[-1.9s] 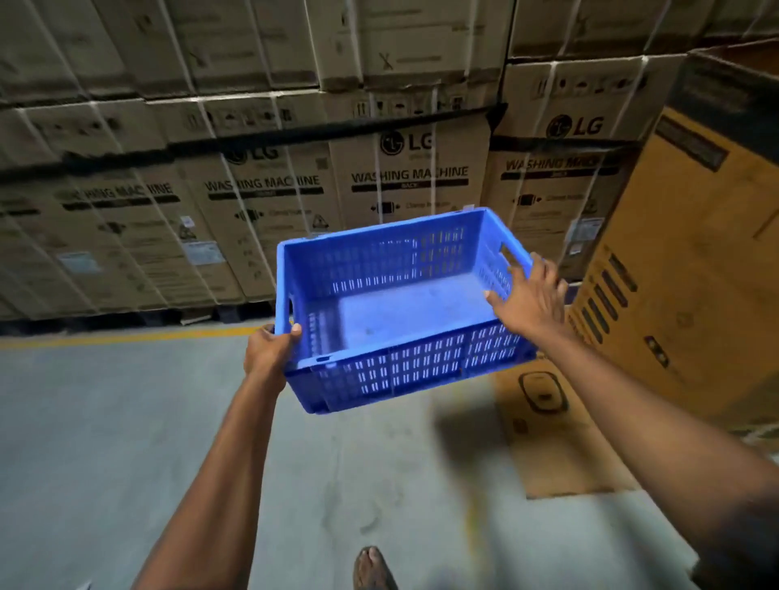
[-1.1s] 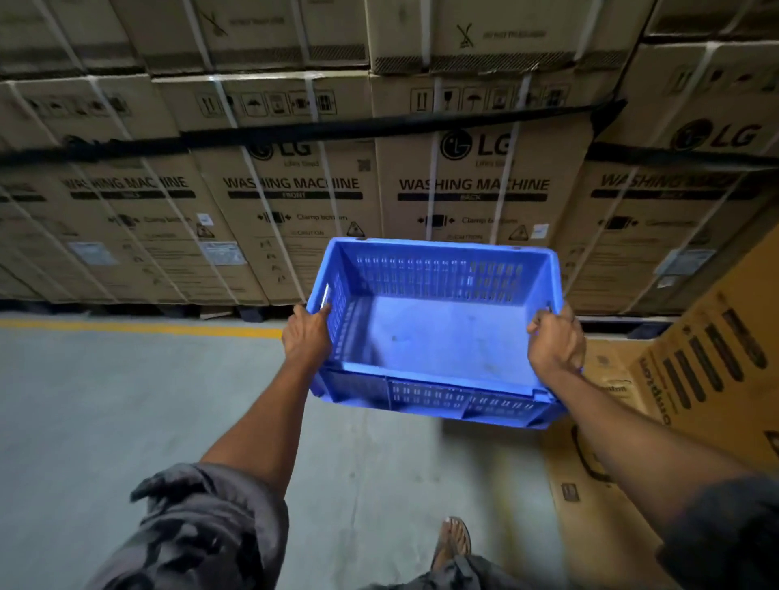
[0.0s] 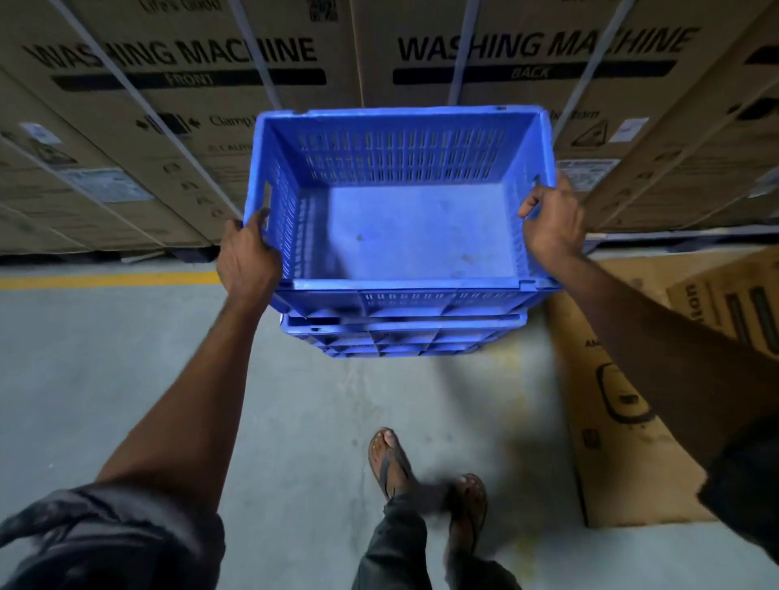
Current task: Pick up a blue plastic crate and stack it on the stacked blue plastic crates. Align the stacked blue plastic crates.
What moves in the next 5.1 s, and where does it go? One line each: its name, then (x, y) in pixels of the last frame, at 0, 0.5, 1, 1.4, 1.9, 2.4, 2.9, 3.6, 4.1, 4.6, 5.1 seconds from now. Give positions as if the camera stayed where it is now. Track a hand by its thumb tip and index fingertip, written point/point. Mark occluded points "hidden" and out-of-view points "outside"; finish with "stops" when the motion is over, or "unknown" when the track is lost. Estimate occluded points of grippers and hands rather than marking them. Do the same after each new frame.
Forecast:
blue plastic crate: (404, 213) (407, 217) (416, 206) (409, 227) (410, 232) (409, 236) (410, 228) (408, 228) (407, 231) (408, 303) (408, 303)
left hand: (259, 250)/(263, 211) (258, 250)/(262, 210) (333, 268)/(310, 255) (328, 299)/(324, 282) (338, 297)/(341, 281) (337, 308)/(333, 296) (361, 315)/(338, 299) (362, 309)/(333, 297) (355, 314)/(341, 289) (435, 407)/(435, 407) (425, 355)/(417, 351)
right hand: (542, 225)/(526, 220) (453, 290)/(472, 279) (459, 255)/(477, 236) (462, 303)/(470, 284) (481, 301)/(468, 293) (476, 308)/(467, 301) (453, 332)/(462, 298) (462, 322)/(462, 290) (480, 321)/(458, 287) (471, 397)/(471, 389) (468, 348)/(477, 342)

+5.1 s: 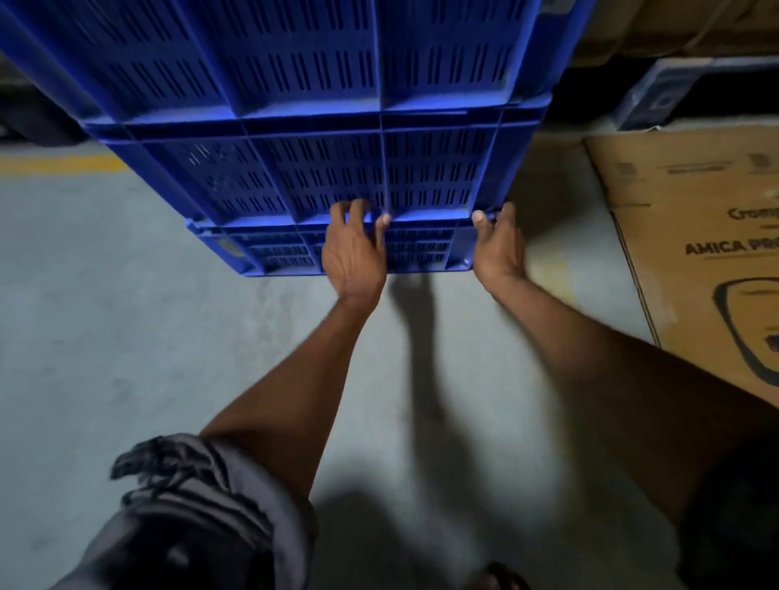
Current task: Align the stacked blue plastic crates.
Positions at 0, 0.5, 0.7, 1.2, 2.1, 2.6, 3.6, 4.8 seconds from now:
blue plastic crate: (310, 55) (310, 55) (310, 55) (310, 55) (310, 55) (310, 55) outside outside
left hand: (384, 212)/(368, 210) (377, 211)/(366, 217) (367, 219)/(360, 217) (368, 223)/(368, 222) (370, 213)/(365, 217) (259, 222)/(248, 215) (244, 124)/(227, 120) outside
right hand: (476, 216)/(492, 213) (482, 227)/(499, 210) (487, 226)/(499, 213) (500, 212)/(502, 213) (486, 230)/(498, 218) (368, 216)/(379, 221) (371, 117)/(384, 101) outside

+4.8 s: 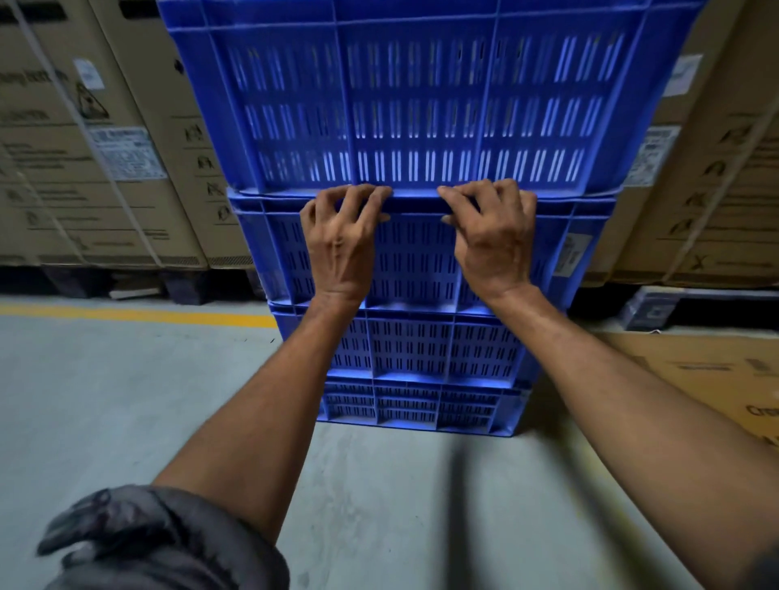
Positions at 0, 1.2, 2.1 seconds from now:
blue plastic crate: (426, 97) (429, 92) outside
left hand: (376, 206)/(377, 188) (377, 162)/(359, 138) (372, 14)/outside
right hand: (462, 203)/(458, 182) (447, 183)/(463, 160) (489, 32)/outside

